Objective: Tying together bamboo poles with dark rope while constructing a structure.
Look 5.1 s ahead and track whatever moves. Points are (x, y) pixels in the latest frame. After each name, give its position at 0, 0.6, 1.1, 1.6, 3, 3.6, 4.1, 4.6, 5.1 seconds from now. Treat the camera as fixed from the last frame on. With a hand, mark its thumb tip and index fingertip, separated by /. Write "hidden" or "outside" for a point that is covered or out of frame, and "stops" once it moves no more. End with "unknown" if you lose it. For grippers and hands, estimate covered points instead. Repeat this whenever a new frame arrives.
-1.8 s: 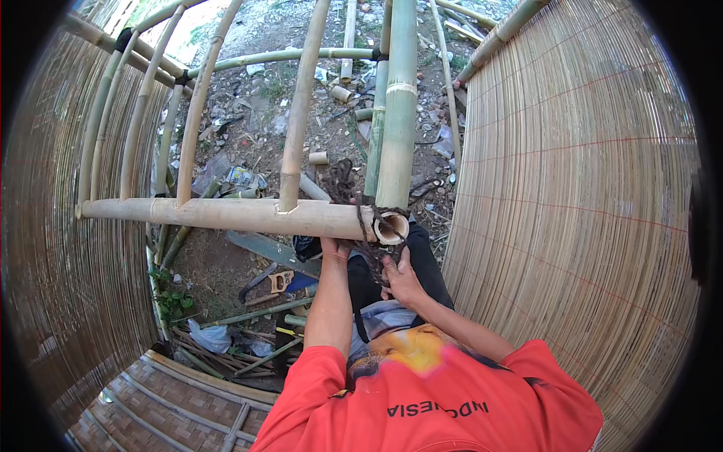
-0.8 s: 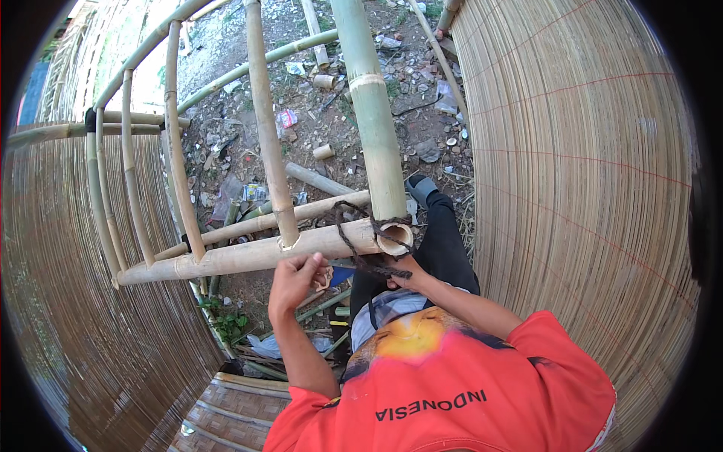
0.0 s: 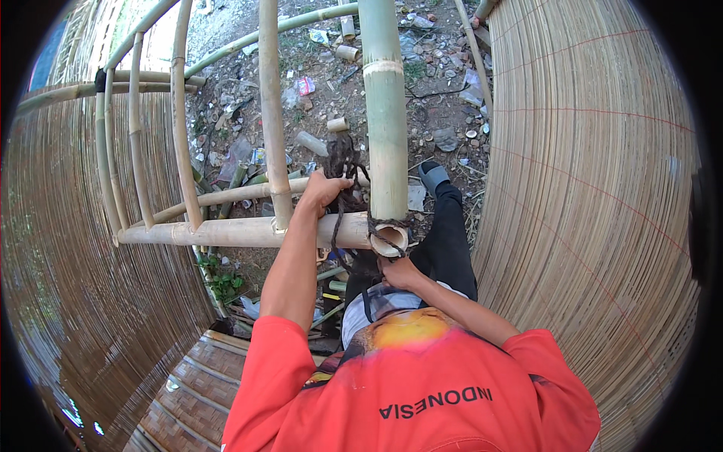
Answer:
dark fibre rope bundle: (341, 175) (240, 307) (336, 295) (344, 287) (327, 255) (330, 238) (328, 238) (322, 239) (319, 214)
left hand: (356, 188)/(350, 180) (220, 348)/(207, 358) (344, 347)/(344, 358) (360, 338)/(342, 346) (359, 225)/(359, 221) (376, 215)/(375, 209) (378, 204)/(373, 194) (368, 206)/(371, 202) (363, 190)/(367, 179)
right hand: (375, 255)/(377, 264) (364, 243)/(360, 240) (371, 255)/(362, 252) (376, 256)/(368, 252) (414, 283)/(419, 250) (394, 245)/(384, 207) (401, 247)/(388, 214) (410, 247)/(393, 219) (339, 191)/(339, 175)

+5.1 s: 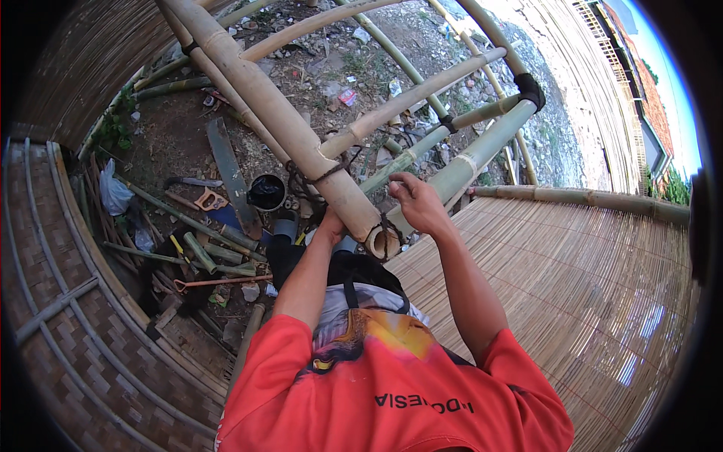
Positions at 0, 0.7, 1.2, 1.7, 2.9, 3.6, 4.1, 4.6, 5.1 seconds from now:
dark fibre rope bundle: (322, 179) (330, 191) (301, 227) (326, 228) (325, 240) (346, 223) (357, 201) (346, 204) (339, 261)
left hand: (353, 199)/(359, 197) (338, 228)/(338, 226) (316, 291)/(310, 295) (316, 196)/(286, 169) (272, 253)/(271, 261) (354, 193)/(342, 196) (355, 181)/(347, 183) (322, 189)/(322, 180) (346, 308)/(349, 299)
right hand: (395, 186)/(395, 178) (375, 167)/(385, 159) (376, 255)/(388, 262) (376, 258)/(394, 244) (382, 256)/(393, 245) (391, 232)/(401, 224) (423, 240)/(414, 242) (405, 247)/(427, 232) (398, 250)/(383, 226)

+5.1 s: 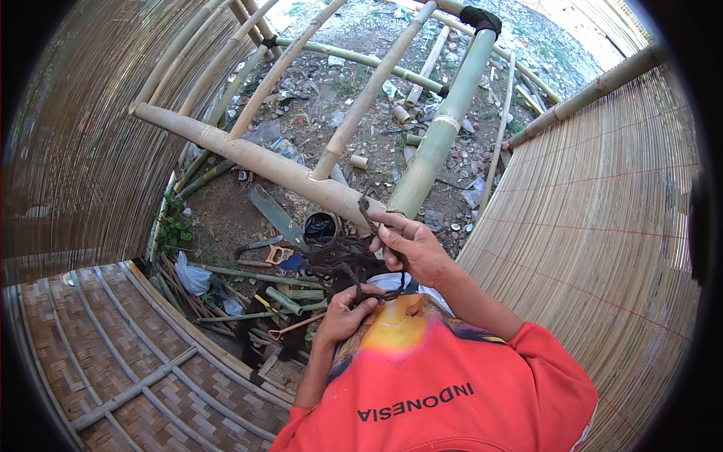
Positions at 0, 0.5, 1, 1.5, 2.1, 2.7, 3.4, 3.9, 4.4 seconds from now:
dark fibre rope bundle: (348, 260) (422, 259) (428, 233) (409, 243) (405, 233) (398, 233) (415, 247) (400, 252) (390, 252)
left hand: (376, 300)/(379, 291) (386, 263)/(366, 209) (387, 203)/(385, 200) (393, 186)/(390, 182) (398, 173)/(386, 174) (394, 176)/(394, 185) (381, 202)/(383, 192) (382, 209)/(385, 189) (385, 213)/(393, 195)
right hand: (384, 231)/(374, 216) (490, 253)/(477, 250) (475, 242)/(469, 240) (432, 282)/(427, 277) (423, 230)/(418, 222) (405, 229)/(398, 223) (447, 252)/(441, 259) (415, 264)/(413, 267) (370, 262)/(375, 265)

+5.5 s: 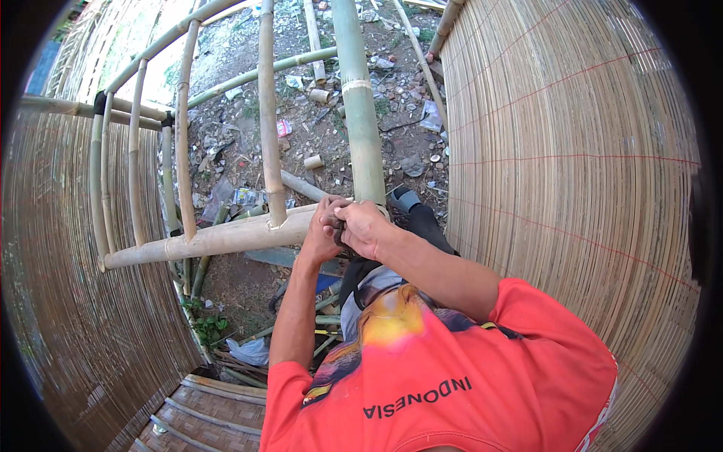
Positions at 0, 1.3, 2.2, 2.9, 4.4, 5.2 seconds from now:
dark fibre rope bundle: (341, 235) (365, 230) (351, 219) (342, 214) (356, 218) (337, 221)
left hand: (351, 227)/(351, 206) (344, 208)/(342, 209) (354, 201)/(349, 196) (357, 207)/(327, 191) (324, 218)/(302, 210) (314, 255)/(308, 255)
right hand: (337, 206)/(329, 205) (384, 220)/(380, 206) (372, 204)/(363, 191) (333, 199)/(327, 194) (346, 192)/(343, 188) (353, 189)/(352, 184)

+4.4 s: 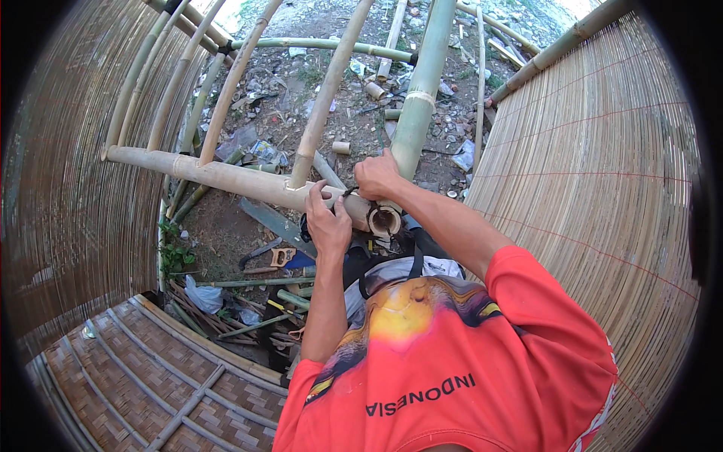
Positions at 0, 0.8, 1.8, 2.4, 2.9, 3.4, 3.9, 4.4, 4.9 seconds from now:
dark fibre rope bundle: (367, 212) (348, 208) (326, 222) (349, 231) (226, 329) (281, 69) (359, 159) (342, 174) (345, 180)
left hand: (339, 200)/(323, 183) (314, 230)/(307, 227) (356, 232)/(374, 241) (354, 231)/(367, 239) (211, 364)/(209, 351) (273, 58)/(270, 58) (355, 182)/(340, 170) (328, 252)/(329, 248) (340, 176)/(368, 175)
right hand: (368, 185)/(366, 181) (375, 186)/(376, 181) (401, 184)/(395, 181) (462, 126)/(461, 109) (370, 191)/(374, 185) (364, 190)/(364, 187) (360, 192)/(363, 196) (371, 189)/(373, 187) (369, 184)/(376, 182)

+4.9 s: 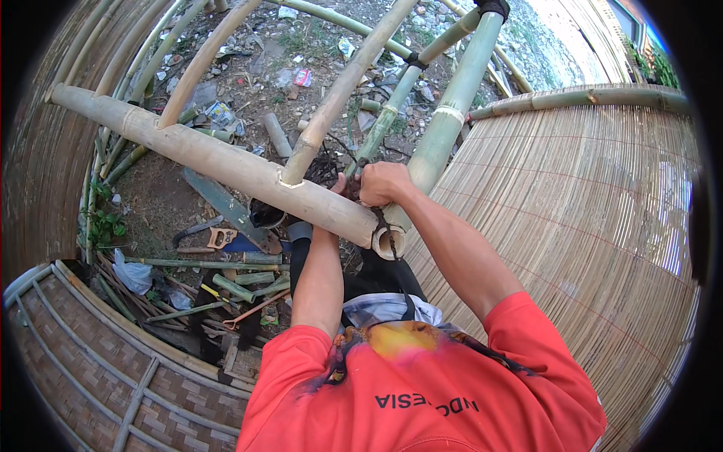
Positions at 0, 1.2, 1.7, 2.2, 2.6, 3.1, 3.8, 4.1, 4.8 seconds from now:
dark fibre rope bundle: (337, 179) (344, 187) (322, 237) (303, 241) (305, 237) (308, 239) (317, 244) (325, 247) (373, 247)
left hand: (329, 171)/(359, 176) (331, 222)/(335, 216) (344, 237)/(345, 235) (348, 242)/(347, 238) (348, 240)/(348, 238) (349, 238)/(348, 237) (353, 237)/(350, 234) (356, 237)/(347, 233) (330, 244)/(332, 249)
right hand: (370, 192)/(374, 189) (384, 208)/(381, 198) (370, 230)/(362, 216) (323, 242)/(328, 196) (333, 244)/(335, 198) (329, 246)/(331, 187) (362, 199)/(354, 196) (400, 198)/(383, 176) (449, 233)/(436, 206)

